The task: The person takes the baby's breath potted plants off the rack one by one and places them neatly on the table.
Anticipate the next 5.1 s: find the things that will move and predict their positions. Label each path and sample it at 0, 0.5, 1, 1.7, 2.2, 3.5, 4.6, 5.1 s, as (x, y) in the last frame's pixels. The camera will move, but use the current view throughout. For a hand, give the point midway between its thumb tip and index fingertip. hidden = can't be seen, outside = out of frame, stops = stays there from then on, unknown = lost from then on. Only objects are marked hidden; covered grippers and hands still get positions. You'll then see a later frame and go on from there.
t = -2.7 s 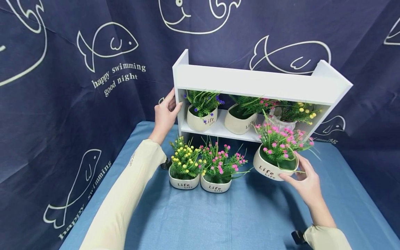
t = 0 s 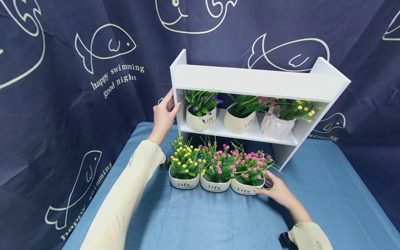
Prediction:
left hand: (181, 93) (180, 94) (180, 94) (180, 94) (181, 94) (182, 109) (200, 111) (203, 110)
right hand: (261, 182) (261, 183) (275, 171) (329, 119) (318, 110) stops

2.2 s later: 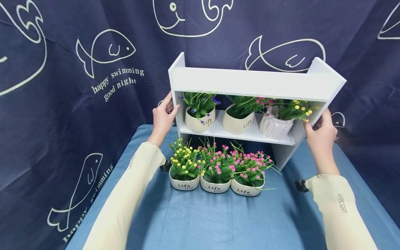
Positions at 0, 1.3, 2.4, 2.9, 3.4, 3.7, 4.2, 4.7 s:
purple-flowered plant in cream pot: (201, 113) (201, 113) (201, 113) (201, 113) (201, 114) (201, 116) (201, 119) (208, 125)
left hand: (179, 96) (181, 111) (199, 113) (202, 112) (202, 115) (201, 118) (200, 122) (205, 128)

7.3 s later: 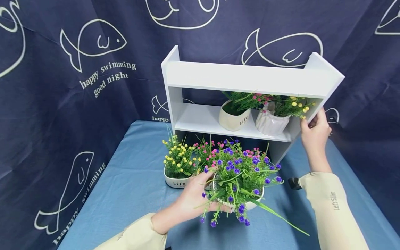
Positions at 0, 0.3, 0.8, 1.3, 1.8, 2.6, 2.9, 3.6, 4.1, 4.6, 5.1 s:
purple-flowered plant in cream pot: (239, 184) (242, 187) (245, 194) (247, 198) (248, 200) (246, 199) (246, 199) (249, 196) stops
left hand: (229, 188) (235, 193) (236, 199) (240, 201) (242, 202) (238, 201) (237, 198) (245, 197) (246, 195) (241, 196) (237, 188)

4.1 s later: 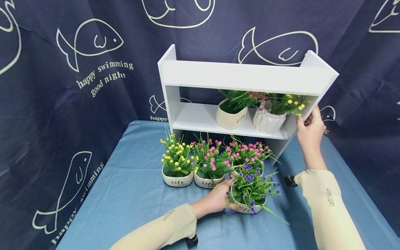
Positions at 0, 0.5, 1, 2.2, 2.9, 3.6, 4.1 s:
left hand: (243, 193) (238, 193) (234, 186) (229, 120) (230, 111) (231, 107) (234, 109)

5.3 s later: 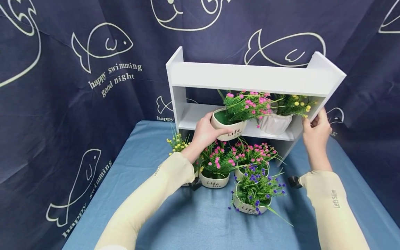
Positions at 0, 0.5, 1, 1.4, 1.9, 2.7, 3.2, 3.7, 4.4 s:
pink-flowered plant in cream pot: (233, 119) (231, 124) (230, 132) (227, 138) (222, 146) (219, 169) (218, 182) (217, 188) (216, 195)
left hand: (227, 120) (224, 125) (221, 134) (217, 139) (210, 147) (207, 170) (207, 182) (207, 189) (207, 196)

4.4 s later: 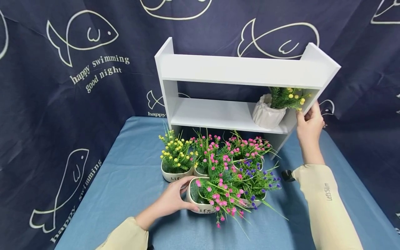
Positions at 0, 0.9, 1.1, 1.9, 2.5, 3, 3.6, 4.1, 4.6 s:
left hand: (202, 194) (200, 188) (201, 188) (204, 186) (206, 188) (206, 185) (205, 187) (201, 180) (206, 160)

